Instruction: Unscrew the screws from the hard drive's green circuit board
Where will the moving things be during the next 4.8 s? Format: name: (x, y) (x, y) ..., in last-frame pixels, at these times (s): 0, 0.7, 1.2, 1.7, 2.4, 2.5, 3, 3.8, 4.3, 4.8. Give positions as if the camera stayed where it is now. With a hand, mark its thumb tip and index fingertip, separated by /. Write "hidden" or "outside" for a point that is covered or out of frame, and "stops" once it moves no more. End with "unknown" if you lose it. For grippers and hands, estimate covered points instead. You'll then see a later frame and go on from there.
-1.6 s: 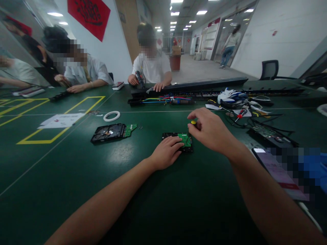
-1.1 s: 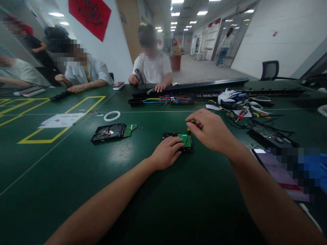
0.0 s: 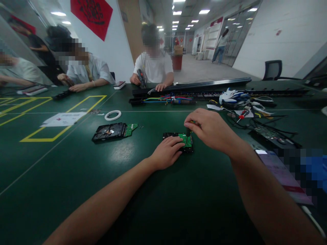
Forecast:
yellow and black screwdriver: (189, 131) (191, 129) (192, 130) (193, 130) (194, 128) (194, 128) (195, 127) (194, 128) (192, 128) (190, 126)
black hard drive with green circuit board: (179, 142) (178, 142) (179, 142) (179, 142) (180, 143) (179, 142) (180, 143) (183, 159) (189, 159) (190, 156)
left hand: (181, 152)/(186, 145) (181, 152)/(186, 145) (181, 152)/(186, 145) (181, 152)/(186, 145) (181, 155)/(179, 134) (180, 154)/(176, 130) (180, 153)/(173, 130) (185, 175)/(174, 158) (185, 180)/(185, 169) (179, 133)/(186, 123)
right hand: (187, 123)/(186, 125) (193, 125)/(194, 124) (193, 123)/(192, 125) (194, 123)/(192, 123) (194, 124)/(193, 122) (193, 124)/(192, 122) (193, 125)/(191, 120) (195, 126)/(191, 122) (194, 126)/(191, 122) (192, 125)/(190, 116)

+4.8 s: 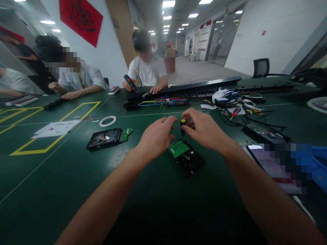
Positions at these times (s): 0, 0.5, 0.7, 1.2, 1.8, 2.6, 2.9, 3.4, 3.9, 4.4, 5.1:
left hand: (173, 135)/(179, 124) (181, 127)/(188, 124) (182, 127)/(188, 123) (183, 127)/(189, 123) (182, 127)/(188, 123) (183, 126)/(188, 122) (184, 127)/(188, 122) (183, 126)/(189, 122) (183, 126)/(189, 122) (186, 125)/(191, 124) (188, 125)/(188, 122)
right hand: (184, 126)/(182, 118) (186, 126)/(184, 108) (192, 125)/(192, 117) (185, 148)/(187, 140) (181, 165)/(177, 153) (180, 170)/(176, 155) (179, 172)/(176, 155) (171, 179)/(171, 156) (170, 174)/(170, 152) stops

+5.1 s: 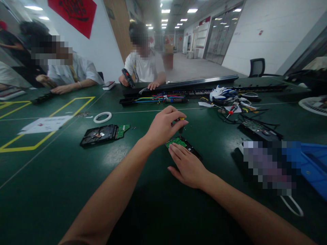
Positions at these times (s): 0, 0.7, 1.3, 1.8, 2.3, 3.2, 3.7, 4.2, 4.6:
left hand: (186, 121)/(187, 118) (188, 124)/(184, 121) (183, 121)/(187, 116) (188, 124)/(184, 120) (179, 120)/(191, 114) (187, 122)/(185, 118) (188, 122)/(188, 119) (183, 121)/(189, 116) (190, 127)/(188, 122)

